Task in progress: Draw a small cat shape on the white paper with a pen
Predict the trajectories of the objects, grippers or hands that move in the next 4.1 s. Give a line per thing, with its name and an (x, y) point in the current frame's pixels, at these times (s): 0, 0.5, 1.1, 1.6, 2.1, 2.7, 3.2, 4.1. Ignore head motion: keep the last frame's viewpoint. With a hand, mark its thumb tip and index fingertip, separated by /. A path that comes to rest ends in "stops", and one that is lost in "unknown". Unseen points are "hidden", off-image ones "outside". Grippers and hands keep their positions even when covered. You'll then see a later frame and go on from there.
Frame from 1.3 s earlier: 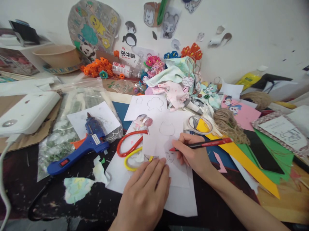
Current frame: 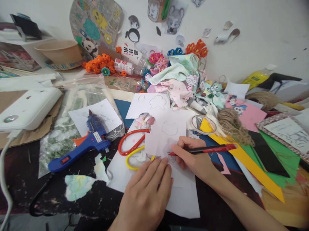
red and black pen: (203, 150) (257, 153) (218, 161) (220, 164) stops
right hand: (171, 146)/(181, 158) (212, 128)/(220, 147) (181, 144)/(189, 158) (182, 146)/(191, 164) stops

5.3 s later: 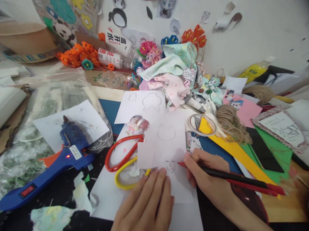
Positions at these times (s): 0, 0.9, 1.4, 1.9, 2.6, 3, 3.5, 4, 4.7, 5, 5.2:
red and black pen: (229, 177) (227, 178) (228, 178) (226, 179) (226, 180) (229, 177) (226, 177) (227, 176) (221, 161) (214, 160) (211, 161)
left hand: (167, 193)/(169, 178) (168, 195)/(169, 180) (168, 194)/(169, 179) (168, 193)/(169, 178) (167, 191)/(169, 178) (167, 194)/(170, 179) (167, 194)/(169, 179) (168, 194)/(169, 180) (172, 196)/(173, 177) stops
right hand: (183, 155)/(193, 176) (182, 156)/(193, 177) (183, 156)/(194, 177) (181, 156)/(193, 178) (181, 157)/(194, 179) (184, 153)/(194, 174) (182, 154)/(193, 174) (183, 153)/(193, 173) (180, 138)/(182, 140) (174, 146)/(186, 164) (174, 151)/(185, 168)

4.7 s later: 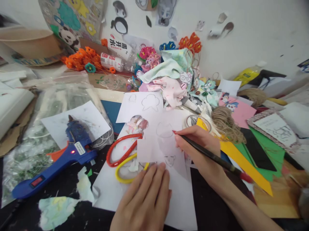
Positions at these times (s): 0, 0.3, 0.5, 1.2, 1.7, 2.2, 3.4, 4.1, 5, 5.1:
red and black pen: (211, 156) (207, 156) (204, 157) (203, 157) (203, 157) (201, 156) (201, 155) (202, 155) (203, 155) (212, 154)
right hand: (175, 136)/(178, 137) (171, 143)/(182, 160) (171, 148)/(181, 164) (169, 146)/(179, 163) (169, 146)/(178, 163) (169, 147)/(179, 164) (169, 147)/(178, 163) (169, 150)/(181, 164) (171, 149)/(181, 164) (176, 145)/(186, 161)

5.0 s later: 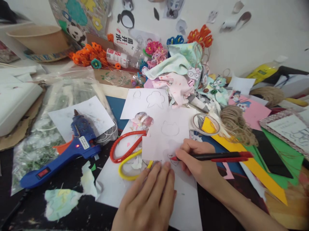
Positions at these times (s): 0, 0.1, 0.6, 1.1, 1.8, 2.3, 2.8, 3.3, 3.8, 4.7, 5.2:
red and black pen: (211, 156) (221, 155) (217, 155) (209, 155) (209, 155) (225, 153) (216, 154) (212, 157) (211, 158) (210, 157) (226, 153)
right hand: (176, 148)/(186, 164) (181, 144)/(192, 161) (177, 139)/(184, 152) (174, 145)/(182, 164) (175, 149)/(184, 165) (187, 144)/(193, 162) (175, 142)/(181, 152) (174, 146)/(182, 163) (173, 146)/(181, 163) (173, 148)/(182, 165) (186, 145)/(191, 161)

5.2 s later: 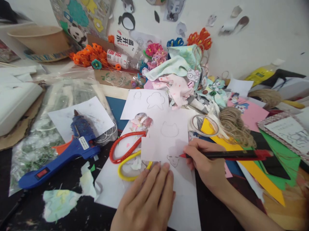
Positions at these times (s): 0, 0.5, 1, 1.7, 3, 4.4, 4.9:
red and black pen: (225, 155) (224, 158) (223, 155) (223, 155) (220, 156) (291, 164) (293, 162)
left hand: (169, 190)/(173, 173) (169, 190)/(173, 173) (169, 190)/(173, 173) (170, 190)/(173, 173) (170, 191)/(173, 173) (166, 198)/(174, 188) (17, 218)/(38, 186)
right hand: (186, 146)/(190, 162) (186, 147)/(189, 163) (186, 146)/(189, 162) (186, 147)/(191, 162) (178, 140)/(187, 158) (265, 125)/(251, 143) (284, 129)/(261, 139)

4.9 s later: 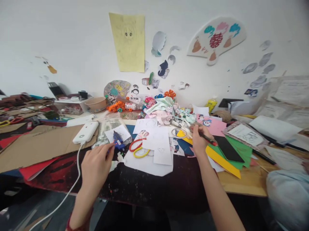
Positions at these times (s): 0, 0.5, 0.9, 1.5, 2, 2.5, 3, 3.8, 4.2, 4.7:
red and black pen: (207, 138) (207, 137) (220, 138) (175, 146) (153, 137) (154, 139) stops
left hand: (114, 148)/(114, 146) (84, 150)/(81, 147) (87, 146)/(82, 145) (148, 150)/(148, 157) (159, 142)/(156, 145) (161, 145)/(159, 149) stops
right hand: (196, 125)/(195, 132) (196, 124)/(195, 129) (210, 124)/(207, 129) (169, 131)/(171, 132) (160, 153)/(161, 139) (159, 156)/(158, 144) stops

